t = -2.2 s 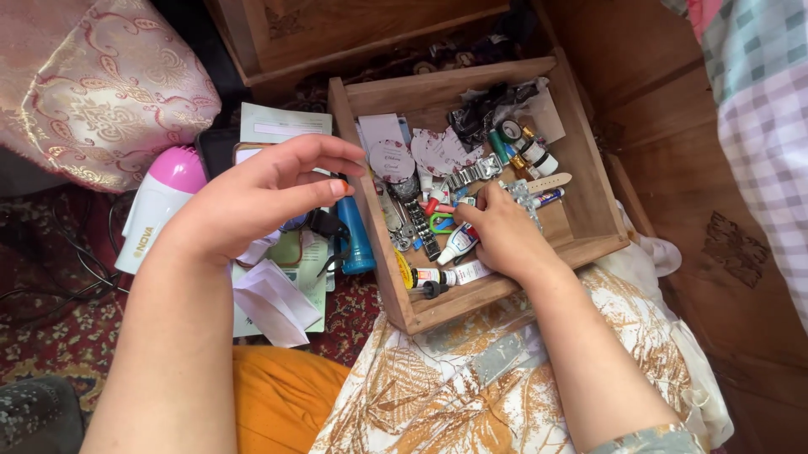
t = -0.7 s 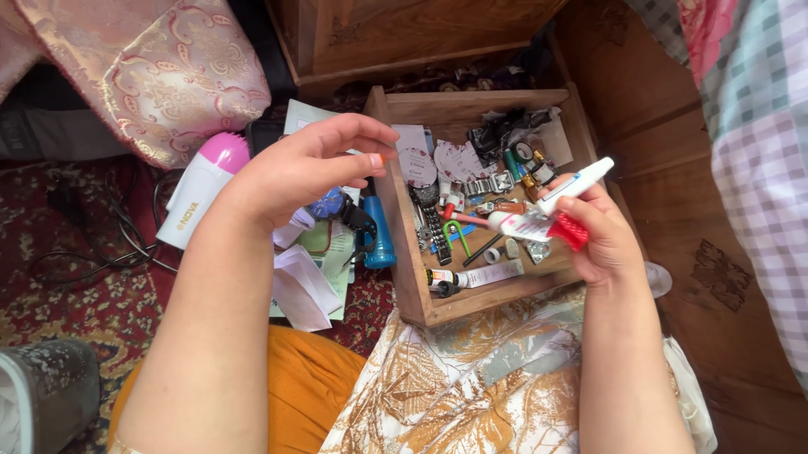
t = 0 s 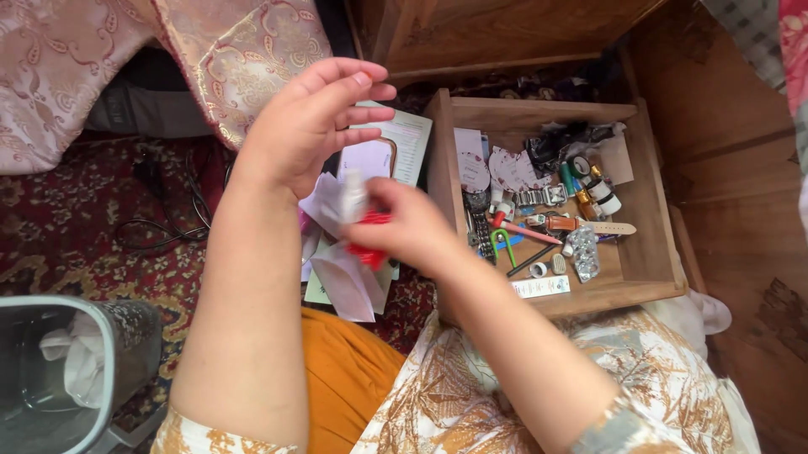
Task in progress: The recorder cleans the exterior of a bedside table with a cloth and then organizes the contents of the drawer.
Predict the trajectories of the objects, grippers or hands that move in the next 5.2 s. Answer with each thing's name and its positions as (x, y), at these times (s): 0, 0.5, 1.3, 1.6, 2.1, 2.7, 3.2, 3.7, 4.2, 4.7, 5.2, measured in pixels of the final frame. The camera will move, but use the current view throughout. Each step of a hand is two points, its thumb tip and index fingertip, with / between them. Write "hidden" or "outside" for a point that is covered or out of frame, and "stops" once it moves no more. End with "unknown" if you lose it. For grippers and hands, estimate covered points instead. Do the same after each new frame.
bunch of white tubes and red comb: (361, 227) (365, 277) stops
bunch of blister pack and beige-strap watch: (581, 245) (581, 245) (567, 238) (583, 240) (586, 245) (346, 242) (327, 288) stops
silver metal wristwatch: (540, 197) (540, 197) (540, 197) (540, 197) (540, 197) (540, 197) (540, 197) (530, 210) (546, 216) (438, 296) (396, 295)
left hand: (362, 80)/(375, 73) (403, 123)/(419, 112) (449, 182)/(459, 166) (445, 174)/(460, 155) (439, 161)/(455, 142) (378, 120)/(392, 104) (414, 164)/(431, 148) (435, 178)/(451, 164) (432, 179)/(449, 163) (424, 180)/(440, 170) (417, 199)/(427, 206)
right hand: (344, 233)/(354, 214) (450, 213)/(443, 191) (563, 261)/(573, 230) (572, 259)/(581, 235) (574, 266)/(579, 231) (352, 270)/(361, 218) (520, 243)/(519, 215) (547, 229)/(544, 199) (545, 221)/(551, 212) (461, 296)/(433, 280) (429, 271)/(406, 257)

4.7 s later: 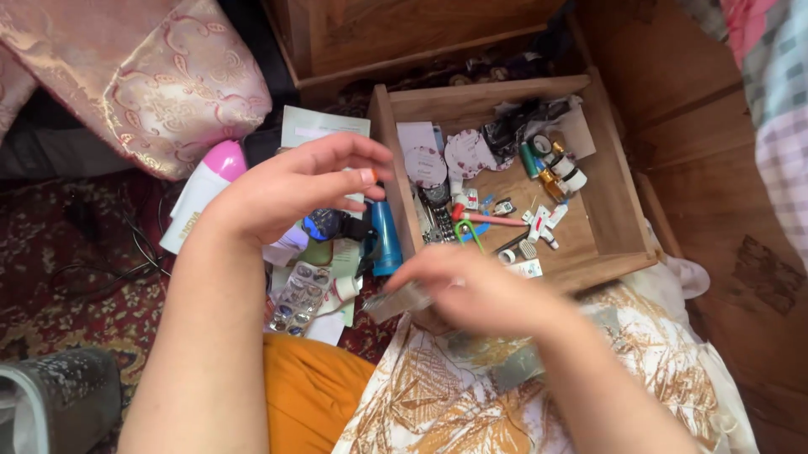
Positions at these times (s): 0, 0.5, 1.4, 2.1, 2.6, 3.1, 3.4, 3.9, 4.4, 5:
silver metal wristwatch: (398, 301) (354, 309) stops
bunch of black wristwatch and pink pen: (442, 212) (442, 212) (437, 208) (455, 205) (316, 211) (297, 236) stops
round floral paper tags: (470, 153) (470, 153) (470, 153) (470, 153) (470, 153) (470, 153) (470, 153) (459, 142) (453, 145) (470, 142)
left hand: (364, 181)/(385, 166) (366, 201)/(382, 204) (362, 197)/(381, 192) (348, 172)/(368, 163) (285, 109)/(302, 100) (290, 111)/(309, 104) (311, 125)/(331, 119) (318, 129)/(338, 122) stops
right hand: (430, 294)/(398, 283) (396, 272)/(369, 261) (455, 200)/(468, 184) (445, 206)/(458, 205) (312, 235)/(316, 221) (354, 226)/(349, 183) (460, 163)/(464, 135) (485, 167)/(461, 131) (469, 163)/(447, 133) (410, 180)/(419, 127)

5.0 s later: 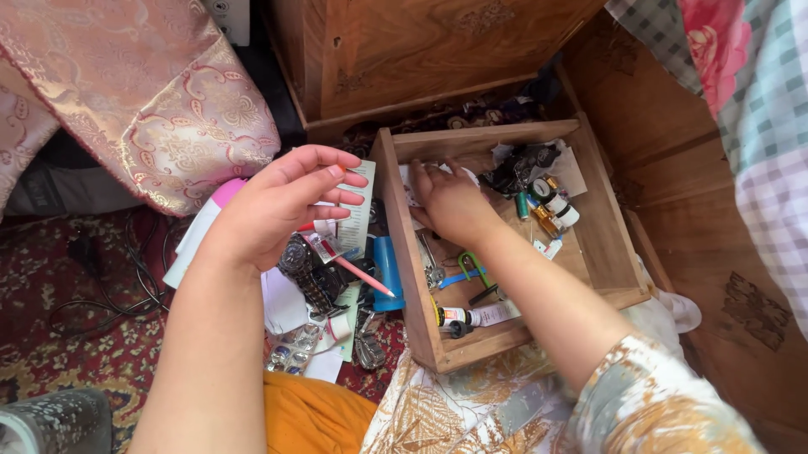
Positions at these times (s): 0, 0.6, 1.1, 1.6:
stack of white paper cards: (412, 183) (416, 179) (351, 187) (106, 372)
left hand: (336, 172)/(352, 165) (335, 171)/(351, 165) (245, 128)/(265, 119) (9, 186)/(46, 172)
right hand: (413, 211)/(420, 162) (422, 195)/(408, 168) (422, 207)/(411, 183) (203, 358)/(158, 338)

